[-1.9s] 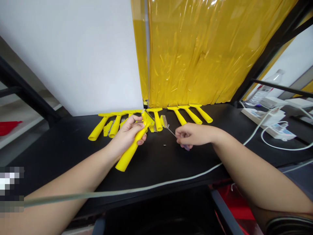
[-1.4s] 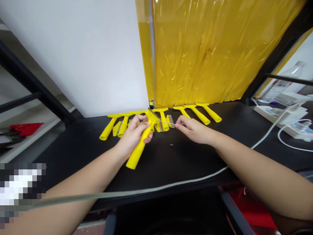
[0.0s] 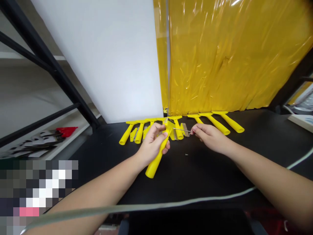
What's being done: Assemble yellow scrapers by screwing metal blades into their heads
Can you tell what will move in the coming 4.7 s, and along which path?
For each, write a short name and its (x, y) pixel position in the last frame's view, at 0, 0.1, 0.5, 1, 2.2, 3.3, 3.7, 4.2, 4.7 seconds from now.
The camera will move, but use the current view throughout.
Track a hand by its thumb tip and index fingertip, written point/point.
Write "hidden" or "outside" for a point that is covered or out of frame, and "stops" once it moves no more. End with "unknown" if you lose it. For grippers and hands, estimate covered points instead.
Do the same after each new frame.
right hand: (191, 129)/(192, 136) (190, 130)/(191, 135) (190, 133)/(191, 131) (190, 128)/(193, 133) (191, 128)/(191, 132) (196, 128)/(193, 127) (193, 126)/(193, 125) (190, 130)/(192, 131) (189, 130)/(191, 130)

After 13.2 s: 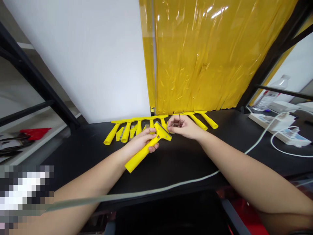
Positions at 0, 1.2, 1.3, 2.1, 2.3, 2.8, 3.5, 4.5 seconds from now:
yellow scraper: (148, 147) (143, 143) (143, 144) (142, 144) (141, 141) (140, 141) (141, 141) (137, 137)
small screwdriver: (179, 120) (167, 126) (166, 127) (168, 126) (167, 125) (168, 123) (168, 122) (163, 131)
left hand: (158, 135)/(155, 130) (152, 130)/(147, 126) (153, 129)/(148, 126) (152, 129)/(149, 126) (148, 127)/(147, 123) (149, 128)/(148, 125) (151, 128)/(148, 125) (146, 126)/(140, 117)
right hand: (167, 131)/(169, 128) (168, 130)/(165, 131) (169, 130)/(167, 128) (170, 123)/(170, 130) (167, 129)/(171, 126) (170, 122)/(172, 129) (171, 121)/(173, 128) (164, 134)/(167, 139)

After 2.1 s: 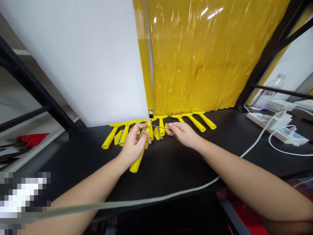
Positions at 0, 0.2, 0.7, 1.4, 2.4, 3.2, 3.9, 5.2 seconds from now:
yellow scraper: (141, 148) (139, 144) (139, 144) (138, 145) (133, 142) (155, 140) (170, 123) (171, 126)
small screwdriver: (166, 129) (165, 128) (166, 126) (166, 125) (161, 134) (154, 151) (160, 148) (160, 148)
left hand: (150, 132)/(147, 129) (146, 130)/(145, 126) (147, 131)/(147, 128) (149, 131)/(146, 128) (144, 129)/(138, 121) (154, 129)/(148, 128) (158, 142)/(155, 138) (158, 145)/(156, 144)
right hand: (168, 126)/(169, 132) (165, 131)/(169, 129) (168, 125)/(171, 131) (169, 123)/(172, 130) (162, 136)/(165, 142) (155, 153)/(157, 143) (172, 126)/(172, 123) (174, 136)/(170, 127)

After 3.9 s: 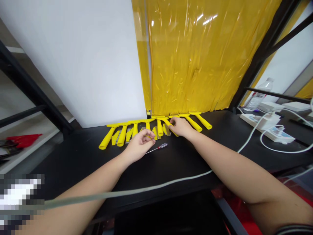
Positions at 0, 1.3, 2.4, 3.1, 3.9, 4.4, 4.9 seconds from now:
left hand: (156, 142)/(153, 138) (156, 145)/(154, 144) (152, 144)/(153, 145) (150, 140)/(151, 137) (151, 141)/(152, 139) stops
right hand: (170, 126)/(170, 124) (171, 136)/(168, 127) (161, 136)/(157, 132) (169, 129)/(166, 124) (174, 130)/(173, 122) (194, 123)/(191, 120) (193, 124)/(192, 120)

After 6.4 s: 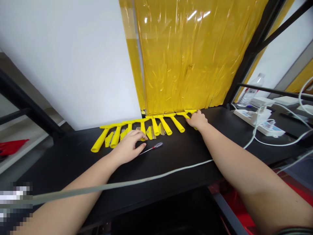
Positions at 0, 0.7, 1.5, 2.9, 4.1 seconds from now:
yellow scraper: (165, 125) (165, 125) (165, 125) (169, 124) (167, 119)
right hand: (186, 119)/(192, 116) (176, 122)/(180, 119) (179, 126)/(182, 121) (168, 133)/(167, 127) (157, 136)/(155, 132)

